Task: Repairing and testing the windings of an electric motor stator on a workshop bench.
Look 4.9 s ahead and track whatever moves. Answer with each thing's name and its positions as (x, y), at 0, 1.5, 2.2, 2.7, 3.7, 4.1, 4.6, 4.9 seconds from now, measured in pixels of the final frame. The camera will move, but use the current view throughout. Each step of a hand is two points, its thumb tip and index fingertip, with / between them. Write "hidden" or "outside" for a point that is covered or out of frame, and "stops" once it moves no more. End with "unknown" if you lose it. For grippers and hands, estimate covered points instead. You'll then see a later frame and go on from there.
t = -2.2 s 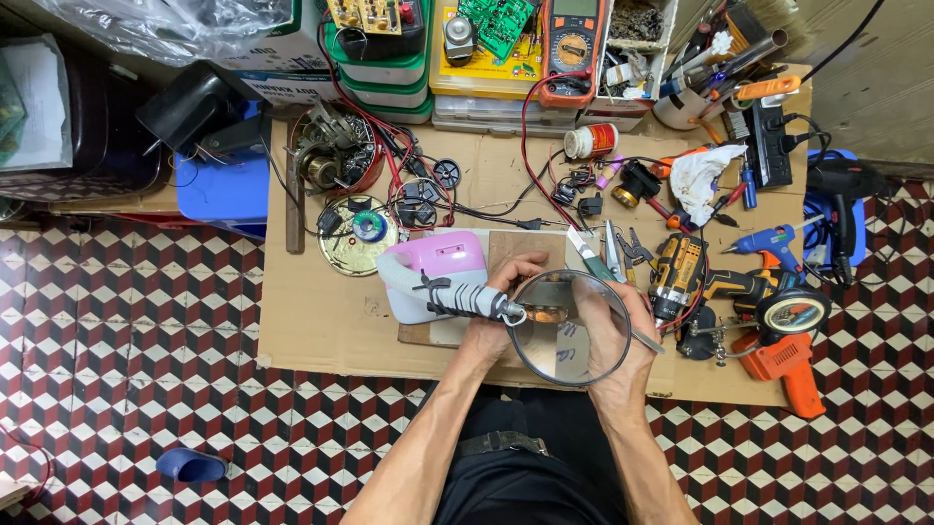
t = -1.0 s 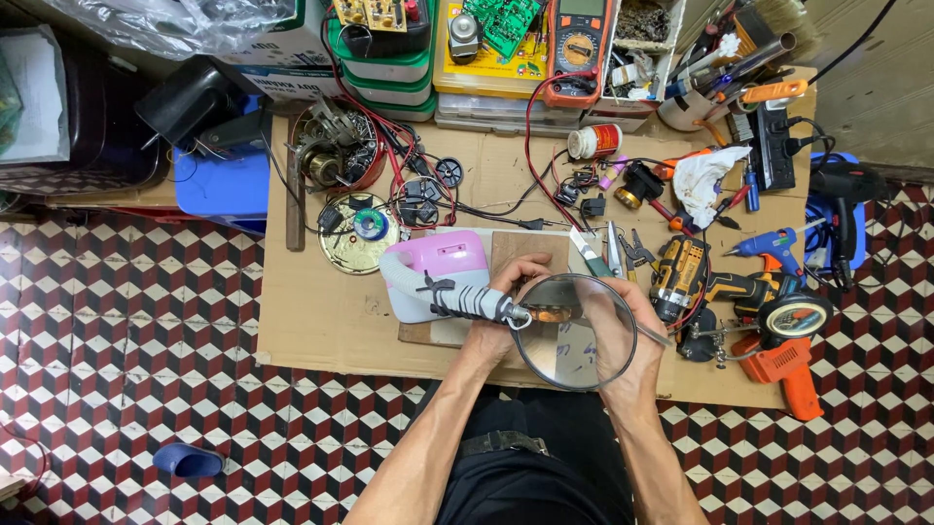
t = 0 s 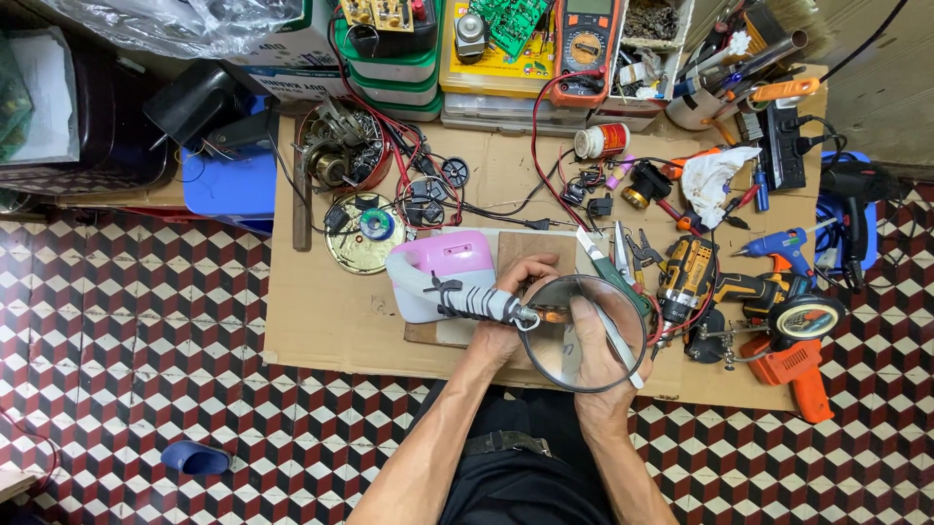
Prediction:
metal tweezers: (614, 343) (624, 340) (626, 334) (623, 340) (624, 338) (629, 338) stops

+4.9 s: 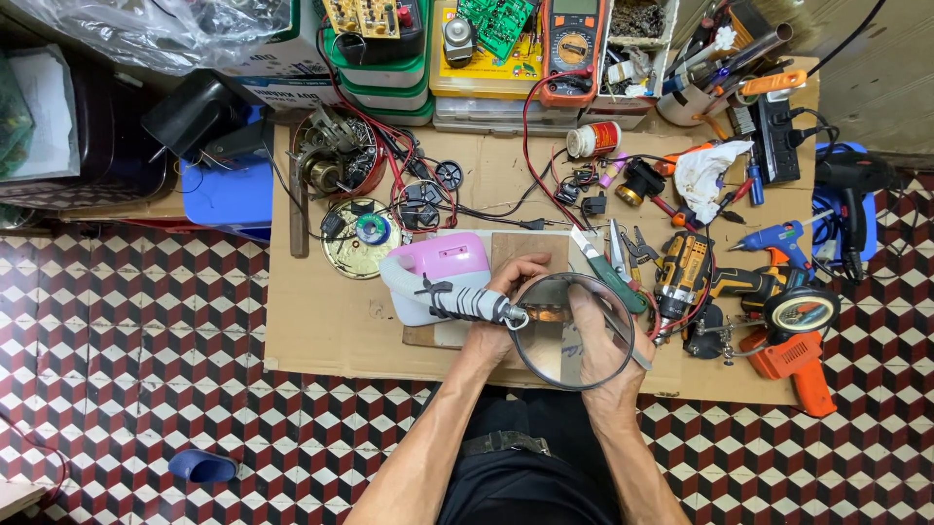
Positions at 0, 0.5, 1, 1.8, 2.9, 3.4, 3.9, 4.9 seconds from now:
motor stator with copper windings: (546, 302) (548, 303) (547, 303) (554, 304) (530, 297) stops
metal tweezers: (622, 334) (624, 334) (625, 333) (733, 300) (617, 223) stops
small black helping-hands magnifier: (801, 311) (801, 311) (801, 311) (801, 311) (762, 243) (618, 241) (578, 243) (540, 289)
left hand: (544, 282)/(548, 280) (545, 285)/(547, 280) (546, 286)/(548, 281) (549, 300)/(548, 275) (583, 299)/(526, 282) (578, 304)/(542, 286) (572, 304)/(517, 286) (572, 317)/(520, 283)
right hand: (579, 300)/(584, 284) (579, 298)/(584, 286) (581, 297)/(582, 287) (699, 274)/(683, 277) (750, 287)/(746, 299) (655, 279)/(638, 266) (623, 280)/(605, 280) (593, 316)/(580, 301)

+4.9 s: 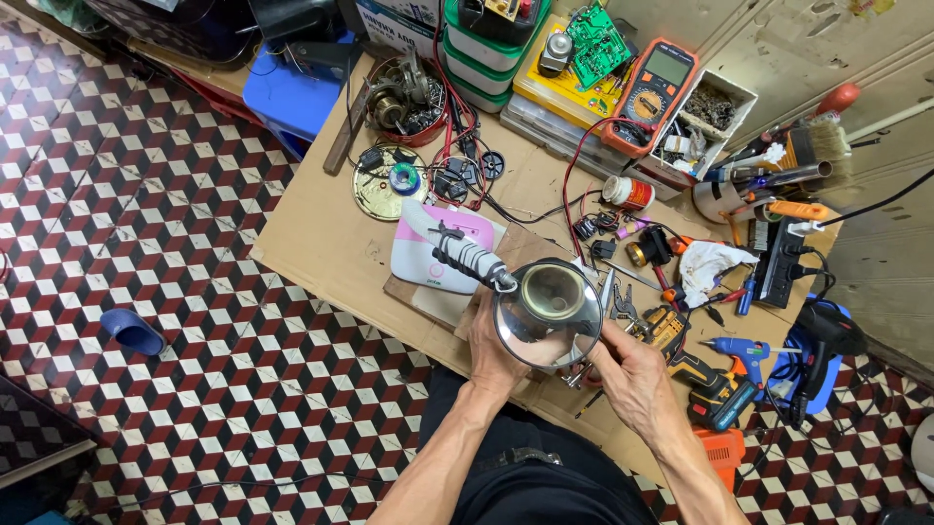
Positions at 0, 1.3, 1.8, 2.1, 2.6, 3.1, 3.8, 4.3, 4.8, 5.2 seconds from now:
small black helping-hands magnifier: (553, 292) (552, 292) (550, 289) (548, 289) (550, 288) (551, 286) (551, 284) (576, 278) (667, 291) (646, 301)
left hand: (566, 332)/(535, 282) (568, 328)/(531, 278) (569, 329)/(529, 279) (567, 326)/(531, 279) (569, 326)/(537, 283) (568, 325)/(525, 272) (566, 317)/(535, 276) (574, 320)/(537, 286) (570, 314)/(523, 268) (568, 314)/(535, 285)
right hand: (583, 342)/(575, 326) (584, 339)/(577, 324) (585, 336)/(576, 322) (583, 336)/(577, 319) (587, 333)/(583, 311) (590, 331)/(585, 313) (592, 329)/(585, 308) (606, 326)/(599, 315) (674, 333)/(662, 333) (660, 339)/(646, 340)

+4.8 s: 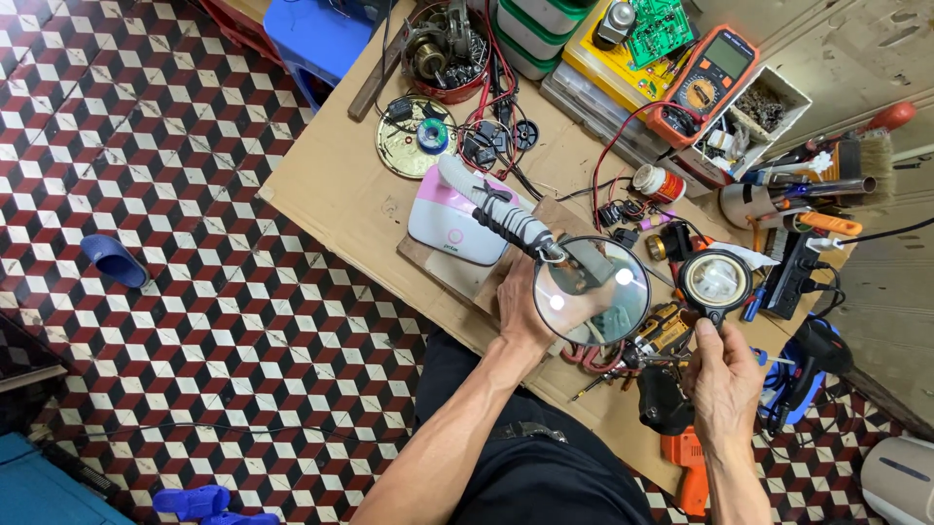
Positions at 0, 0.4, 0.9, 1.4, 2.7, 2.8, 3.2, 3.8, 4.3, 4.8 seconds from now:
small black helping-hands magnifier: (717, 280) (693, 287) (693, 277) (718, 371) (709, 448) (713, 447) (708, 461) (676, 455) stops
left hand: (611, 289)/(565, 237) (611, 289)/(578, 255) (605, 294)/(555, 234) (609, 295)/(559, 235) (631, 300)/(605, 268) (629, 299)/(606, 265) (623, 300)/(592, 265) (619, 306)/(581, 247) (612, 301)/(571, 240) (609, 301)/(569, 238)
right hand: (704, 325)/(690, 324) (690, 329)/(671, 329) (684, 320)/(666, 320) (677, 390)/(675, 385) (666, 441)/(668, 445) (676, 434)/(670, 438) (678, 465)/(694, 447) (689, 290)/(686, 275) (633, 246)/(616, 251) (636, 253)/(619, 251)

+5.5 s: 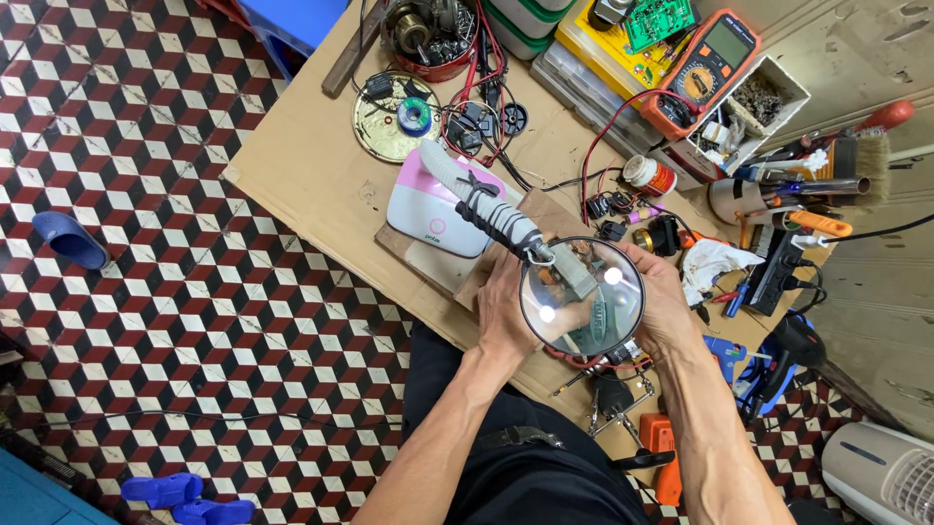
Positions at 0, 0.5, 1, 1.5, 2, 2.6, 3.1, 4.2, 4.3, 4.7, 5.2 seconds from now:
left hand: (587, 309)/(547, 238) (590, 307)/(548, 239) (585, 310)/(546, 239) (582, 313)/(543, 239) (582, 312)/(546, 239) (581, 310)/(546, 240) (582, 301)/(547, 238) (599, 299)/(573, 254) (603, 295)/(576, 251) (608, 299)/(585, 250) (605, 309)/(569, 269)
right hand: (607, 255)/(598, 251) (601, 261)/(596, 251) (602, 271)/(609, 247) (592, 270)/(593, 256) (591, 269)/(594, 255) (596, 278)/(593, 250) (603, 277)/(594, 252) (634, 253)/(625, 246) (629, 257)/(620, 248) (625, 267)/(610, 260) (737, 460)/(743, 432)

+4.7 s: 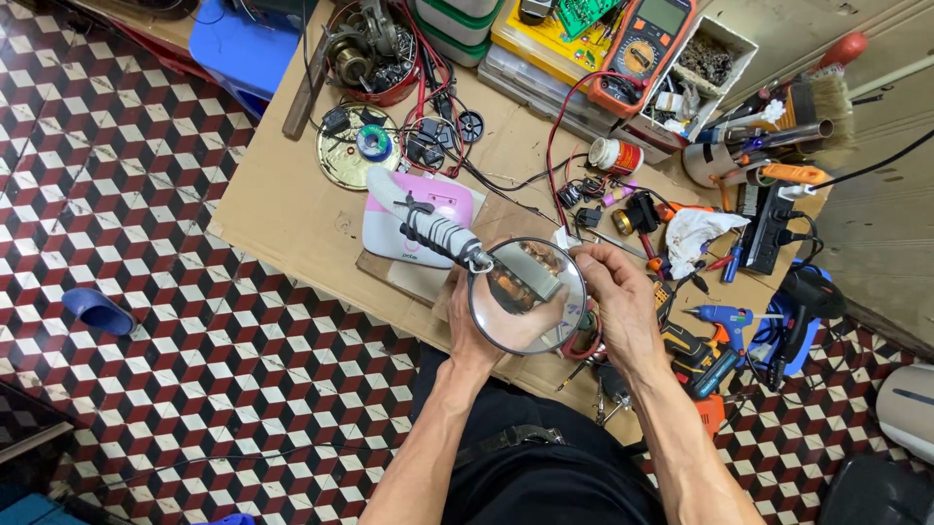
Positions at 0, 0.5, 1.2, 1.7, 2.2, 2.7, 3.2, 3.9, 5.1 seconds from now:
motor stator with copper windings: (522, 276) (524, 276) (517, 280) (511, 283) (510, 288) stops
small black helping-hands magnifier: (632, 451) (632, 451) (626, 318) (566, 279) (546, 280) (538, 280) stops
left hand: (563, 297)/(534, 253) (565, 306)/(527, 272) (554, 312)/(520, 268) (544, 317)/(512, 275) (542, 317)/(512, 258) (538, 310)/(509, 259) (540, 308)/(504, 258) (541, 303)/(500, 264) (545, 311)/(512, 251)
right hand: (584, 261)/(571, 256) (747, 435)/(750, 406) (619, 352)/(621, 337) (573, 322)/(581, 282) (555, 320)/(563, 276) (548, 322)/(558, 281) (544, 318)/(555, 276) (540, 318)/(550, 282) (545, 312)/(557, 272)

